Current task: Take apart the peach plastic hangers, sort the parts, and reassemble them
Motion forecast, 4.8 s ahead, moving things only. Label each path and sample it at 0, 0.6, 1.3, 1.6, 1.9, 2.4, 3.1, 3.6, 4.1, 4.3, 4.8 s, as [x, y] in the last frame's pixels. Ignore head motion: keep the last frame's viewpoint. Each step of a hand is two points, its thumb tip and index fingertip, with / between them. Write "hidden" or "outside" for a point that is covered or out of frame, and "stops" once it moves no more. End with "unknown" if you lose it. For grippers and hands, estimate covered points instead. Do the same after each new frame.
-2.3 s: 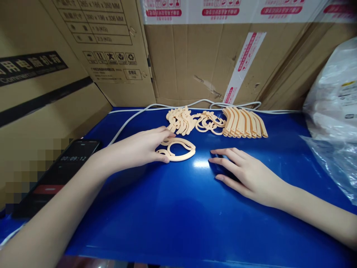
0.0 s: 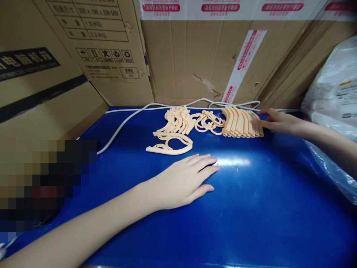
curved peach hanger arm: hidden hidden hidden hidden hidden hidden hidden hidden [262, 125] [265, 127] [247, 177]
curved peach hanger arm: hidden hidden hidden hidden hidden hidden hidden hidden [266, 124] [269, 126] [250, 173]
left hand: [216, 190]/[220, 171] [228, 146]/[231, 130] [233, 140]/[230, 123] [232, 141]/[232, 120] [231, 140]/[232, 120] [232, 137]/[233, 121] [231, 139]/[234, 117] [227, 155]/[234, 131] [206, 164]/[215, 150] [201, 164]/[211, 155] [211, 170]/[219, 159]
right hand: [251, 120]/[256, 116] [254, 121]/[258, 114] [253, 119]/[256, 114] [252, 120]/[255, 115] [253, 119]/[255, 115] [252, 121]/[256, 115] [253, 121]/[261, 115] [255, 123]/[261, 116] [255, 122]/[263, 114] [259, 127]/[268, 116] [248, 178]/[232, 154]

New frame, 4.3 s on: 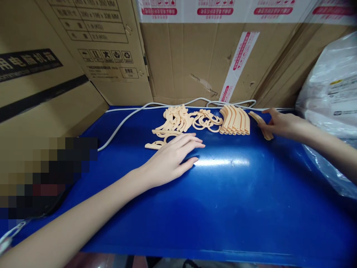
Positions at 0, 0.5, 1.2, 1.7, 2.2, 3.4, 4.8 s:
curved peach hanger arm: [261, 125] [241, 170] [224, 178] [224, 178] [225, 179] [225, 179] [221, 178]
curved peach hanger arm: [264, 124] [243, 166] [224, 172] stops
left hand: [198, 158]/[207, 150] [206, 164]/[214, 153] [199, 168]/[206, 165] [201, 166]/[206, 164] [212, 157]/[210, 150] [230, 112]/[232, 111] [209, 172]/[210, 163]
right hand: [255, 125]/[263, 115] [242, 172]/[227, 149] [225, 132]/[217, 127] [224, 119]/[221, 122] [230, 126]/[223, 124] [232, 102]/[227, 107] [233, 193]/[231, 180]

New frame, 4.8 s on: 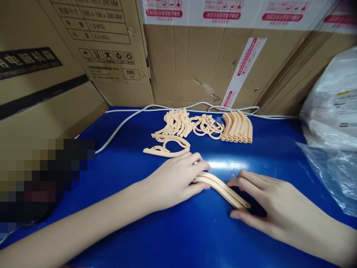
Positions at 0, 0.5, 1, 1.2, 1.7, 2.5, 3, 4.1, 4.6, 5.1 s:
curved peach hanger arm: [221, 191] [217, 190] [219, 189] [221, 189] [224, 188] [230, 189] [232, 199] [181, 169] [183, 170] [181, 167]
peach hanger hook: hidden hidden [214, 130] [215, 112] [214, 146] [220, 150] [219, 149] [219, 142] [213, 144] [215, 142]
left hand: [209, 183]/[210, 173] [198, 188]/[209, 185] [201, 186]/[197, 190] [204, 185]/[200, 188] [206, 181]/[202, 184] [210, 181]/[205, 181] [211, 188]/[204, 187] [210, 176]/[193, 178] [200, 179]/[192, 182] [201, 168]/[195, 173]
right hand: [233, 207]/[232, 193] [226, 154]/[225, 151] [214, 129]/[217, 131] [214, 125]/[219, 125] [219, 150]/[204, 139] [213, 152]/[220, 149] [217, 144]/[213, 157] [211, 154]/[208, 151] [211, 154]/[211, 132] [214, 149]/[212, 131]

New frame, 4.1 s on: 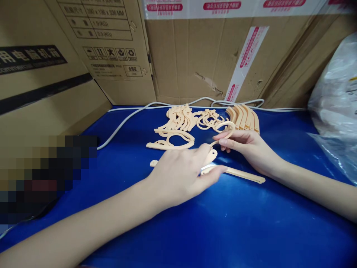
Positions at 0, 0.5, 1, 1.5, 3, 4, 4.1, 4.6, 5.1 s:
curved peach hanger arm: [187, 159] [188, 161] [186, 158] [188, 153] [187, 149] [184, 153] [184, 153] [184, 154] [177, 163]
peach hanger hook: [225, 131] [219, 134] [221, 131] [220, 134] [222, 135] [220, 138] [220, 138] [219, 138] [214, 130]
left hand: [219, 165]/[199, 168] [207, 171]/[198, 174] [208, 158]/[201, 164] [216, 161]/[211, 158] [218, 163]/[207, 159] [208, 162]/[206, 156] [206, 162]/[205, 157] [208, 164]/[203, 160] [205, 154]/[203, 155]
right hand: [218, 143]/[213, 141] [218, 143]/[216, 122] [221, 138]/[218, 121] [220, 141]/[215, 123] [221, 145]/[215, 127] [219, 147]/[209, 126] [219, 147]/[210, 126] [218, 150]/[209, 129] [214, 159]/[205, 135]

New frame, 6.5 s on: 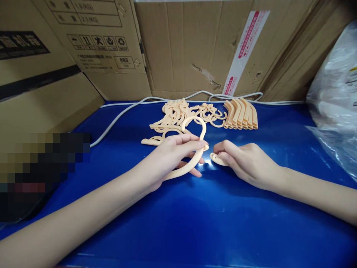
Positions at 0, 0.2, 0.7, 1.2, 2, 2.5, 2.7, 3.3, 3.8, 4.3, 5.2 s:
curved peach hanger arm: [180, 172] [180, 172] [179, 172] [179, 170] [181, 170] [176, 167] [176, 167] [175, 168] [176, 168] [199, 170] [219, 170]
curved peach hanger arm: [234, 162] [237, 161] [234, 155] [237, 153] [240, 155] [241, 155] [239, 153] [227, 146] [213, 132] [219, 129] [216, 145]
peach hanger hook: [199, 127] [202, 127] [203, 127] [204, 128] [205, 126] [208, 130] [207, 130] [210, 134] [208, 136] [218, 137] [224, 152]
left hand: [209, 143]/[209, 151] [212, 144]/[212, 148] [209, 144]/[210, 149] [209, 145]/[208, 152] [209, 147]/[207, 154] [207, 148]/[204, 162] [204, 146]/[204, 162] [207, 149]/[203, 163] [207, 151]/[204, 164] [214, 177]/[217, 170] [209, 172]/[211, 172]
right hand: [219, 156]/[219, 160] [219, 163]/[228, 167] [215, 160]/[209, 157] [214, 159]/[211, 154] [214, 161]/[213, 155] [213, 160]/[215, 159] [213, 160]/[214, 159] [214, 157]/[219, 146] [221, 144]/[209, 140] [222, 143]/[221, 135] [223, 148]/[216, 146]

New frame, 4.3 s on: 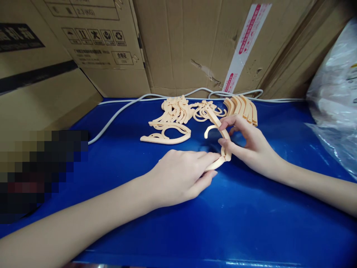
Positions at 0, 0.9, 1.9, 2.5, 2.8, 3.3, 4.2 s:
curved peach hanger arm: [198, 167] [218, 166] [218, 169] [216, 171] [215, 166] stops
curved peach hanger arm: [219, 125] [216, 141] [223, 143] [226, 136] [225, 130] [226, 129] [228, 128]
peach hanger hook: [217, 134] [223, 149] [219, 149] [222, 148] [222, 142] stops
left hand: [213, 173]/[217, 166] [208, 169]/[211, 168] [203, 142]/[203, 158] [193, 119]/[194, 117] [182, 108]/[180, 109] [198, 111]/[182, 114] [190, 100]/[182, 98]
right hand: [222, 139]/[221, 132] [223, 145]/[215, 143] [207, 174]/[216, 169] [211, 177]/[213, 171] [213, 168]/[209, 165] [213, 168]/[206, 163] [214, 166]/[209, 164]

